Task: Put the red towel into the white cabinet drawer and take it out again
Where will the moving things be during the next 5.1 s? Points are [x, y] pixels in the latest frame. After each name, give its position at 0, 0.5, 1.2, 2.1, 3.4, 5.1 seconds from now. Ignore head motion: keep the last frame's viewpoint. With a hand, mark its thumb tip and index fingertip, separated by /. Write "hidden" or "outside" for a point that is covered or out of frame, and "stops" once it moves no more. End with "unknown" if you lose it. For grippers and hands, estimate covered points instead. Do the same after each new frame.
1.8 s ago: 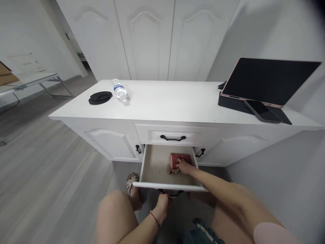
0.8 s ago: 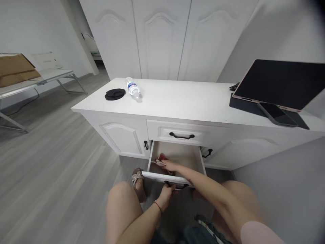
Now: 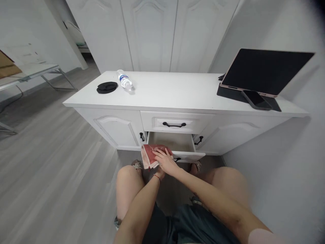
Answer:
red patterned towel: [154, 155] [179, 152] [191, 151] [192, 154] hidden [195, 154]
white drawer with black handle: [167, 157] [163, 151] [170, 152] stops
right hand: [160, 162]/[154, 161] [189, 160]/[180, 159] [198, 162]/[192, 157] [185, 154]/[186, 150] unknown

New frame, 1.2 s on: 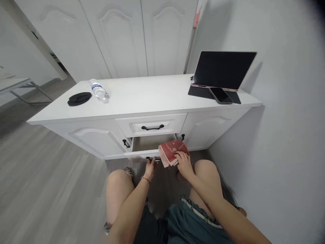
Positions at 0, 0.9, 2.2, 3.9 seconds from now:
left hand: [156, 157]/[154, 160] [156, 158]/[154, 160] [131, 169]/[129, 167] [155, 156]/[153, 159]
right hand: [180, 162]/[174, 157] [168, 155]/[170, 151] unknown

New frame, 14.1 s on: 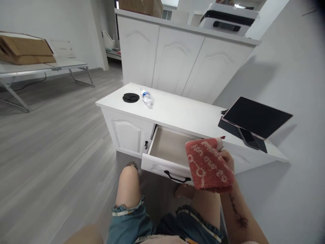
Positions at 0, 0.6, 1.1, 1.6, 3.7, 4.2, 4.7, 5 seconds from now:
red patterned towel: hidden [218, 175] [221, 158] [171, 144] [187, 148] [177, 156] [163, 153] [167, 150]

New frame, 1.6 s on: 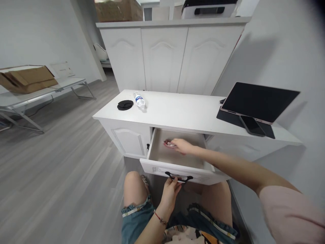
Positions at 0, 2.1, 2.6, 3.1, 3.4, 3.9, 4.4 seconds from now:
red patterned towel: [170, 144] [188, 146] [179, 156] [164, 155] [166, 151] [173, 141] [163, 153]
white drawer with black handle: [179, 174] [179, 174] [179, 174] [179, 174] [179, 174] [180, 163] [180, 162]
left hand: [178, 177]/[177, 179] [177, 175]/[176, 178] [177, 175]/[178, 178] [177, 175]/[177, 178] [177, 174]/[177, 178] [179, 165]/[179, 167] unknown
right hand: [175, 149]/[172, 147] [185, 157]/[184, 156] [178, 169]/[177, 168] [160, 161]/[160, 160] [165, 150]/[163, 149] [173, 157]/[168, 152] [162, 164]/[158, 161]

